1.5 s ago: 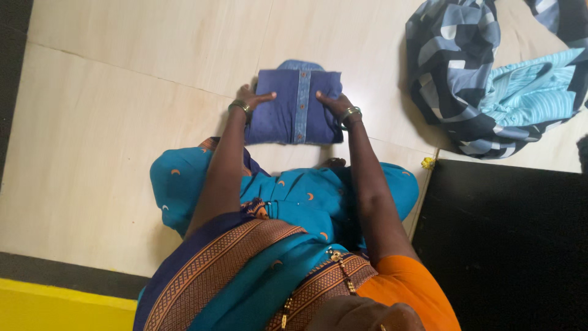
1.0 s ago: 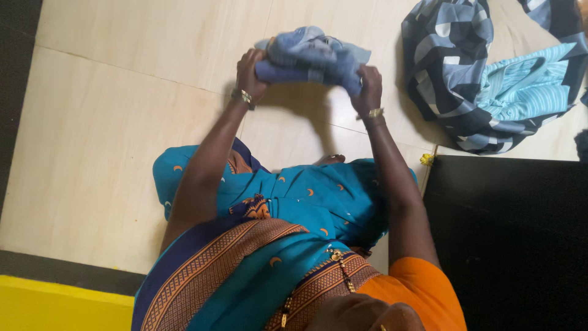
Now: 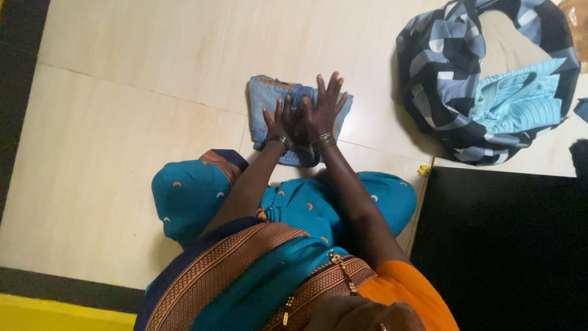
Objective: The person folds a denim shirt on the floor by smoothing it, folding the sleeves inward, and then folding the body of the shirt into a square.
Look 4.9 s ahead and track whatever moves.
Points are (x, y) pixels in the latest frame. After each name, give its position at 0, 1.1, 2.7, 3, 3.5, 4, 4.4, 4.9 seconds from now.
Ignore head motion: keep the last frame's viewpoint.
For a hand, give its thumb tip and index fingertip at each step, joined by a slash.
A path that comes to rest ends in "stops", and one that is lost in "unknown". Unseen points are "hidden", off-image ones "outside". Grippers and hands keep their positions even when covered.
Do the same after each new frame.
folded blue denim shirt with tan collar tips: (300, 118) (300, 118) (297, 114) (296, 123) (294, 122) (294, 126) stops
left hand: (303, 138)/(299, 105) (301, 131)/(296, 112) (249, 96)/(243, 98) (260, 113)/(254, 116) (265, 128)/(245, 119) (277, 141)/(275, 130) (278, 148)/(281, 131) (288, 153)/(287, 134)
right hand: (304, 97)/(321, 76) (300, 90)/(303, 80) (348, 112)/(346, 110) (345, 121)/(342, 124) (325, 128)/(341, 129) (317, 138)/(325, 127) (300, 141)/(303, 122) (299, 139)/(307, 123)

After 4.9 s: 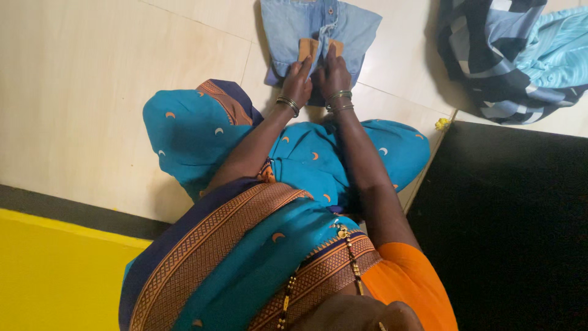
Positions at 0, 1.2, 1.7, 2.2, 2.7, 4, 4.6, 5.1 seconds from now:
folded blue denim shirt with tan collar tips: (318, 48) (315, 50) (317, 52) (326, 52) (378, 43) stops
left hand: (307, 79)/(308, 55) (300, 89)/(305, 66) (306, 77)/(322, 59) (307, 75)/(319, 56) (313, 81)/(327, 57) (313, 86)/(325, 64) (322, 88)/(324, 76) (315, 59)/(310, 60)
right hand: (322, 63)/(334, 43) (316, 77)/(330, 53) (330, 71)/(329, 68) (366, 52)/(372, 57) (346, 17)/outside (330, 68)/(348, 52) (310, 52)/(332, 23) (320, 38)/(336, 11)

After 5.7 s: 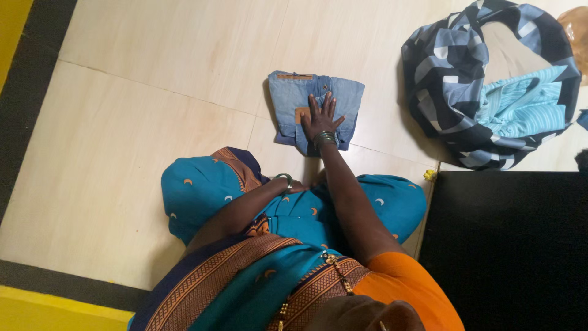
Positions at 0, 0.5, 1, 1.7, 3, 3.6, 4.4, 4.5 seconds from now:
left hand: (309, 190)/(307, 189) (301, 193)/(299, 192) (322, 191)/(320, 175) (312, 196)/(303, 191) (336, 117)/(334, 111) (294, 101)/(294, 77) (303, 102)/(299, 81) (302, 103)/(300, 82)
right hand: (301, 115)/(311, 95) (304, 115)/(311, 94) (304, 116)/(311, 95) (332, 71)/(351, 56) (304, 112)/(312, 89) (336, 87)/(341, 75) (322, 86)/(323, 74) (325, 74)/(325, 67)

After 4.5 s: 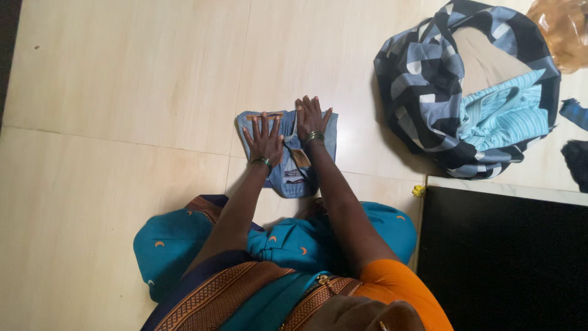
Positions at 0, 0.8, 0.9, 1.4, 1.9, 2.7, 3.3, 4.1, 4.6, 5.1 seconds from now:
folded blue denim shirt with tan collar tips: (288, 150) (288, 150) (288, 150) (288, 150) (288, 150) (286, 158) (284, 162) (284, 161) (282, 160) (279, 165)
left hand: (281, 137)/(276, 117) (281, 135)/(277, 116) (281, 135)/(276, 115) (281, 134)/(277, 114) (276, 134)/(272, 114) (284, 174)/(272, 167) (274, 168)/(270, 157) (274, 180)/(273, 158) (283, 156)/(284, 147) (285, 171)/(290, 159)
right hand: (300, 108)/(299, 101) (294, 127)/(296, 123) (295, 127)/(297, 120) (296, 126)/(302, 111) (309, 113)/(317, 101) (313, 161)/(323, 156) (300, 171)/(302, 158) (291, 180)/(297, 166) (296, 184)/(296, 164) (288, 182)/(290, 180)

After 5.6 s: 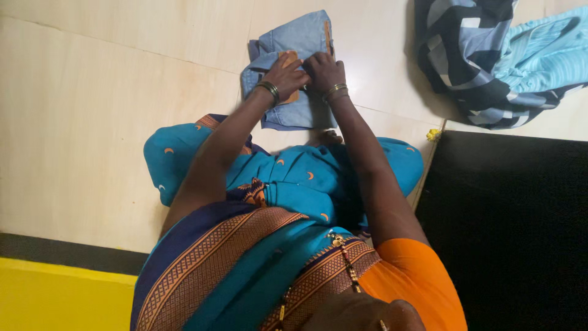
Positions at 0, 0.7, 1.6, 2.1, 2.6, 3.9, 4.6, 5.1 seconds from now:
folded blue denim shirt with tan collar tips: (292, 74) (318, 70) (304, 67) (290, 59) (285, 44) (316, 47) stops
left hand: (298, 84)/(307, 81) (320, 116)/(306, 90) (298, 101)/(288, 80) (297, 79)/(296, 61) (298, 82)/(299, 66) (300, 69)/(295, 55) (302, 46)/(296, 28) (306, 45)/(296, 25)
right hand: (306, 73)/(308, 61) (335, 62)/(344, 58) (308, 106)/(306, 87) (342, 35)/(344, 36) (328, 1)/(327, 2) (333, 45)/(340, 32) (322, 45)/(330, 27) (312, 26)/outside

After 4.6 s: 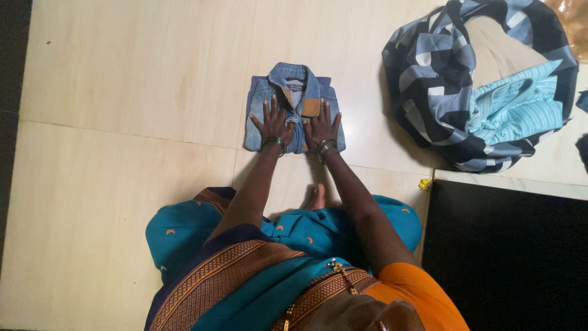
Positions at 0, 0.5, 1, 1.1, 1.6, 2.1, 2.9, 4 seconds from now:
folded blue denim shirt with tan collar tips: (294, 111) (294, 111) (294, 111) (294, 111) (294, 111) (294, 111) (294, 111) (281, 119)
left hand: (290, 123)/(284, 110) (293, 122)/(284, 108) (292, 144)/(282, 127) (293, 150)/(283, 133) (290, 151)/(280, 136) (289, 148)/(280, 135) (287, 136)/(279, 124) (252, 102)/(244, 92)
right hand: (307, 122)/(312, 108) (297, 108)/(313, 87) (298, 142)/(304, 127) (298, 150)/(303, 137) (297, 153)/(301, 138) (293, 130)/(303, 110) (298, 117)/(305, 98) (330, 98)/(331, 94)

